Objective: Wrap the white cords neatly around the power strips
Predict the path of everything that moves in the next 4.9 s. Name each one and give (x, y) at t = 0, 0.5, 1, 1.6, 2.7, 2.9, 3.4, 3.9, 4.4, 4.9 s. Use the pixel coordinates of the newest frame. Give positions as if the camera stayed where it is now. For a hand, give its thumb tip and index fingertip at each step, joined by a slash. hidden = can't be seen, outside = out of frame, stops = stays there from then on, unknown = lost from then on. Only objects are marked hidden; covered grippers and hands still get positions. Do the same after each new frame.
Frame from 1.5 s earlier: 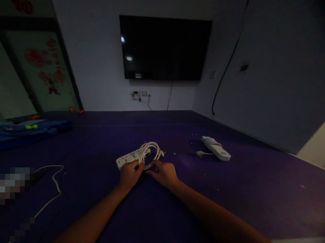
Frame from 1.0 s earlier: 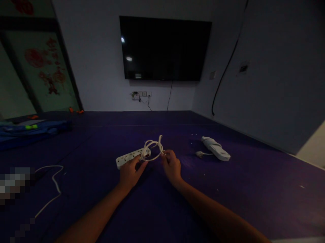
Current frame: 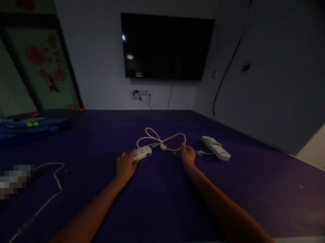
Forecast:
white power strip with cord: (135, 155) (137, 158) (147, 163) (155, 169) (135, 143) (126, 140) (125, 139) (128, 141) (132, 144) (126, 145)
left hand: (136, 160)/(135, 150) (137, 163)/(138, 153) (144, 169)/(146, 157) (151, 178)/(155, 164) (135, 153)/(125, 144) (129, 149)/(115, 142) (127, 148)/(114, 141) (130, 150)/(121, 143) (134, 152)/(122, 143) (131, 151)/(120, 144)
right hand: (183, 143)/(181, 147) (182, 144)/(187, 140) (167, 155)/(165, 148) (171, 145)/(170, 147) (162, 153)/(161, 152) (168, 148)/(166, 149) (178, 144)/(178, 143) (187, 139)/(183, 138) (192, 145)/(186, 136) (167, 154)/(160, 150)

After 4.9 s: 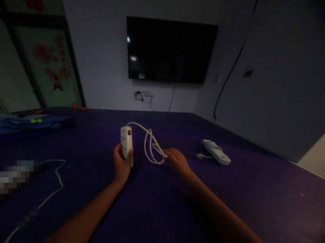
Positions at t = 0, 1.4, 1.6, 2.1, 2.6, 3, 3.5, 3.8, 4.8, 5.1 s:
white power strip with cord: (127, 145) (135, 144) (137, 145) (144, 149) (142, 148) (142, 149) (144, 155) (139, 154) (152, 161) (158, 172)
left hand: (132, 151)/(121, 144) (139, 155)/(128, 144) (140, 156)/(129, 144) (143, 160)/(137, 149) (143, 159)/(136, 148) (144, 160)/(134, 146) (148, 162)/(140, 156) (144, 158)/(136, 155) (144, 168)/(149, 156) (149, 180)/(155, 164)
right hand: (167, 155)/(160, 151) (183, 141)/(184, 136) (186, 142)/(190, 137) (175, 150)/(171, 141) (162, 158)/(159, 146) (164, 158)/(160, 145) (166, 155)/(162, 144) (157, 162)/(154, 148) (157, 166)/(158, 159) (164, 155)/(163, 156)

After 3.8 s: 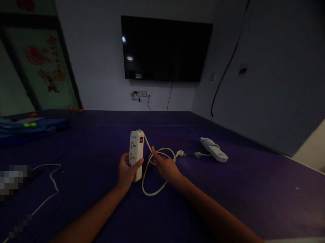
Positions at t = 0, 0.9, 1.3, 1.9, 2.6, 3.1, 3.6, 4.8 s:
white power strip with cord: (136, 155) (149, 161) (155, 172) (152, 158) (140, 150) (141, 150) (139, 149) (157, 174)
left hand: (141, 159)/(133, 155) (141, 169)/(146, 156) (147, 180)/(152, 164) (149, 170)/(142, 155) (140, 159)/(131, 150) (141, 161)/(135, 152) (137, 159)/(131, 150) (146, 185)/(154, 168)
right hand: (155, 162)/(151, 148) (154, 166)/(156, 159) (161, 154)/(160, 155) (162, 156)/(159, 157) (151, 164)/(153, 165) (150, 165)/(153, 167) (152, 166)/(155, 166) (160, 169)/(162, 150)

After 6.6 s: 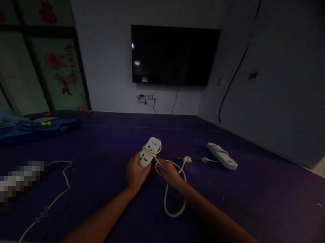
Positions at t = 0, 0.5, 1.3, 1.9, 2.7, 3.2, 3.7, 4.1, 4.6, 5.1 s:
white power strip with cord: (149, 153) (135, 146) (159, 171) (167, 175) (170, 181) (163, 167) (143, 151) (147, 152) stops
left hand: (148, 163)/(140, 152) (136, 154)/(130, 147) (149, 176)/(161, 165) (158, 183)/(164, 167) (161, 188)/(166, 170) (157, 175)/(155, 161) (146, 160)/(140, 154) stops
right hand: (158, 167)/(155, 170) (153, 179)/(151, 177) (169, 159)/(168, 159) (172, 154)/(171, 157) (170, 158)/(170, 163) (166, 164)/(159, 163) (156, 170)/(152, 166) (157, 169)/(153, 165) (155, 169)/(153, 166) (154, 171)/(153, 164)

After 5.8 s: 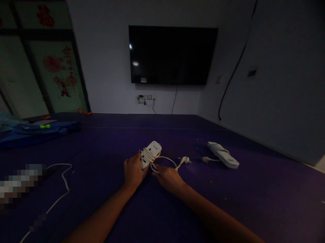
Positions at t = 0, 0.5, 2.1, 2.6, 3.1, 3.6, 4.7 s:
white power strip with cord: (149, 155) (151, 156) (148, 154) (169, 191) (174, 193) (150, 152) (148, 154)
left hand: (148, 164)/(141, 151) (149, 166)/(144, 151) (150, 163)/(142, 149) (164, 205)/(171, 180) (169, 214)/(171, 174) (153, 165)/(146, 148) (148, 165)/(138, 148)
right hand: (154, 174)/(154, 167) (157, 174)/(156, 171) (174, 155)/(171, 153) (181, 161)/(187, 160) (169, 160)/(173, 164) (168, 164)/(169, 164) (191, 154)/(188, 152)

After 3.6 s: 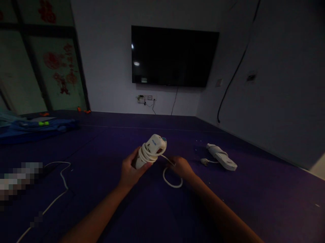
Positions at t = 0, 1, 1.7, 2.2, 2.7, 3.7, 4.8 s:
white power strip with cord: (150, 153) (147, 154) (166, 178) (153, 158) (147, 153) (158, 170) (174, 201)
left hand: (153, 166)/(146, 149) (147, 165)/(138, 148) (164, 198)/(159, 163) (153, 169)/(145, 154) (149, 162)/(141, 153) (153, 170)/(155, 161) (168, 223)/(170, 176)
right hand: (167, 165)/(168, 165) (190, 155)/(186, 153) (163, 162)/(161, 149) (160, 170)/(155, 167) (155, 172)/(154, 174) (159, 187)/(165, 175) (160, 188)/(165, 177)

